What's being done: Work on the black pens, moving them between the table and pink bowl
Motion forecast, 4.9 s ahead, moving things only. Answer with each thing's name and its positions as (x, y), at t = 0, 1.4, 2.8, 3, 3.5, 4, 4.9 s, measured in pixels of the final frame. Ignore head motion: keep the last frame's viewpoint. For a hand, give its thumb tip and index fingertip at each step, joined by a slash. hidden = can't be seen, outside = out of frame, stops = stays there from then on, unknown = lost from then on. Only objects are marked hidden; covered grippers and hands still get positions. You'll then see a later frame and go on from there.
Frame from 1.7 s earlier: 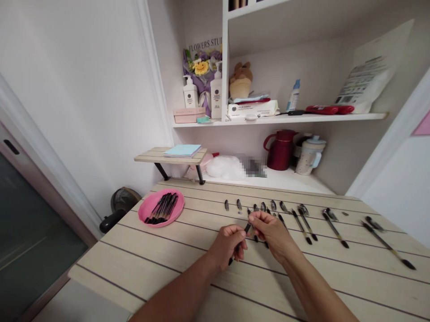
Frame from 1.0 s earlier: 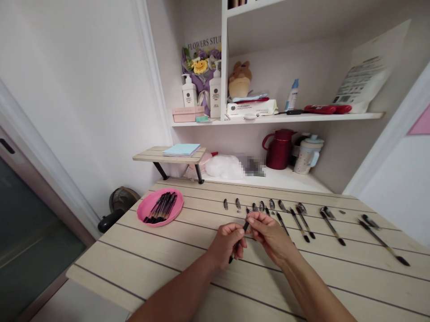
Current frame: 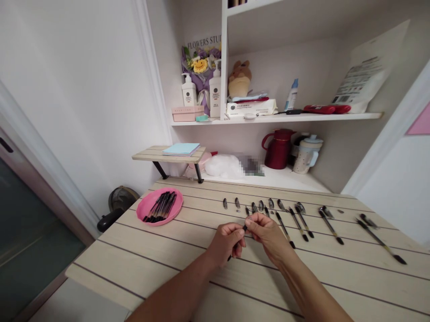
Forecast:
black pen: (238, 241) (219, 224) (232, 233) (232, 232) (232, 229) stops
clear and black pen cap: (224, 203) (224, 203) (249, 205) (245, 208) (241, 216) stops
left hand: (244, 230)/(246, 237) (219, 211)/(223, 212) (236, 225)/(240, 229) (236, 226)/(240, 229) (239, 230)/(241, 228) (238, 229)/(238, 226) (238, 229)/(233, 231)
right hand: (247, 221)/(248, 224) (240, 202)/(240, 205) (246, 208)/(246, 208) (243, 211)/(246, 215) (239, 218)/(245, 224) (238, 218)/(243, 224) (236, 216)/(242, 222)

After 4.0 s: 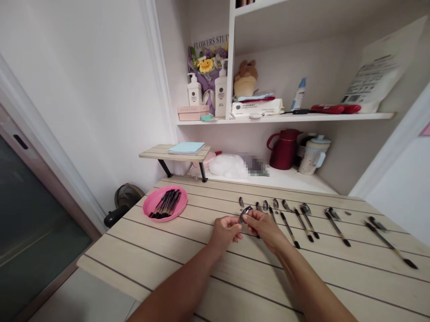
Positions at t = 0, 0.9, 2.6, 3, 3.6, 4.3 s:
black pen: (236, 225) (236, 225) (167, 201) hidden hidden hidden
clear and black pen cap: (245, 213) (245, 213) (177, 195) hidden hidden hidden
small metal pen tip: (242, 210) (242, 210) (242, 210) (242, 210) (251, 208) (263, 205)
left hand: (243, 227)/(242, 224) (242, 227)/(237, 229) (181, 203)/(181, 203) (236, 206)/(232, 204) (245, 213)/(240, 215) (250, 220)/(245, 210)
right hand: (243, 216)/(248, 223) (240, 214)/(246, 220) (236, 262)/(234, 266) (236, 263)/(233, 264) (256, 199)/(254, 202) (266, 204)/(266, 209)

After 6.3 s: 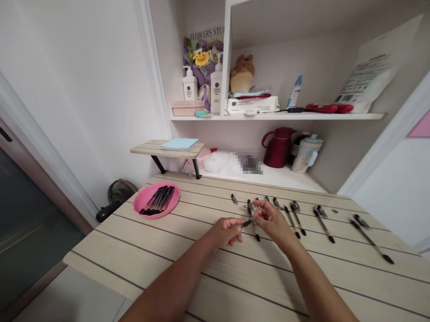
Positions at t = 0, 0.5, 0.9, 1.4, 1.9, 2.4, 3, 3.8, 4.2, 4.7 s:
black pen: (237, 229) (238, 226) (238, 226) (238, 226) (238, 227) (238, 225) (238, 226) (222, 215) (233, 221) (232, 225)
clear and black pen cap: (234, 199) (234, 199) (234, 199) (234, 199) (234, 199) (234, 199) (234, 199) (243, 195) (250, 193) (242, 205)
small metal pen tip: (253, 217) (251, 214) (250, 214) (250, 215) (250, 215) (249, 214) (249, 215) (224, 197) (242, 204) hidden
left hand: (242, 230)/(247, 225) (242, 226)/(248, 221) (243, 226)/(247, 220) (243, 226)/(247, 220) (243, 226)/(247, 220) (242, 225)/(246, 219) (242, 226)/(246, 220) (223, 208)/(227, 205) (236, 218)/(241, 216) (236, 218)/(240, 215)
right hand: (253, 216)/(253, 205) (256, 210)/(251, 206) (252, 212)/(253, 217) (250, 214)/(248, 212) (250, 214)/(250, 214) (250, 214)/(248, 213) (251, 214)/(248, 210) unknown

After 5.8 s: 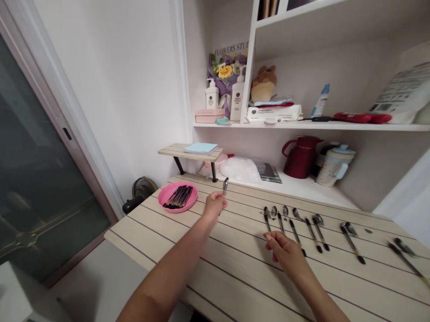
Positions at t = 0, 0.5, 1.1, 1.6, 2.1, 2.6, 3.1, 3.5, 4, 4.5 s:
black pen: (222, 196) (198, 194) (173, 193) hidden hidden hidden hidden hidden hidden hidden
black pen: (269, 226) (269, 226) (269, 226) (273, 219) (254, 228) (242, 228) (242, 225) (249, 232) (253, 234) (256, 233)
small metal pen tip: hidden (262, 212) (262, 212) (262, 212) hidden hidden hidden (263, 222) (268, 223) (269, 222)
right hand: (267, 237)/(266, 242) (267, 244)/(270, 253) (268, 243)/(271, 250) (272, 234)/(269, 226) (255, 241)/(253, 235) (271, 212)/(270, 214) (260, 213)/(259, 217) (264, 225)/(264, 225) (269, 224)/(271, 226) (272, 223)/(273, 223)

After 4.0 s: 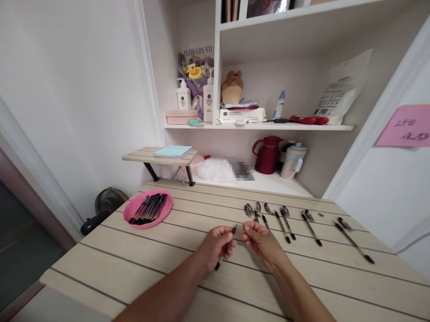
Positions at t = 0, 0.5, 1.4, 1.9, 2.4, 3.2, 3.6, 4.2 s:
small metal pen tip: (243, 225) (244, 224) (244, 224) (241, 230) (241, 230) (242, 227) (241, 230) (239, 235)
left hand: (233, 234)/(235, 234) (235, 236)/(237, 234) (238, 238)/(240, 237) (237, 241)/(241, 240) (237, 242)/(240, 236) (237, 240)/(237, 238) stops

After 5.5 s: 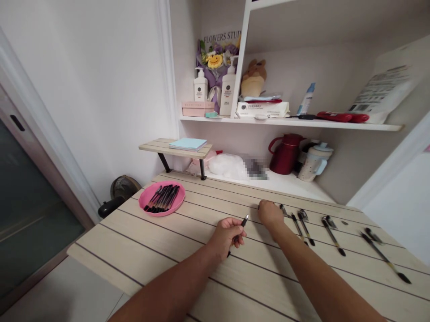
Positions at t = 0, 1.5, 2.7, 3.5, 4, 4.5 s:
black pen: (237, 236) (243, 241) (175, 192) hidden hidden hidden
black pen: (285, 228) (285, 228) (285, 228) (285, 228) (279, 222) (251, 232)
clear and black pen cap: (261, 206) (260, 225) (184, 183) hidden hidden hidden
left hand: (243, 229)/(242, 226) (254, 241)/(253, 235) (185, 190)/(182, 186) (200, 199)/(201, 196) (260, 242)/(263, 241) (244, 219)/(246, 221)
right hand: (260, 209)/(259, 209) (258, 225)/(264, 232) (244, 241)/(250, 251) (252, 237)/(253, 244) (277, 231)/(274, 225) (253, 241)/(250, 239)

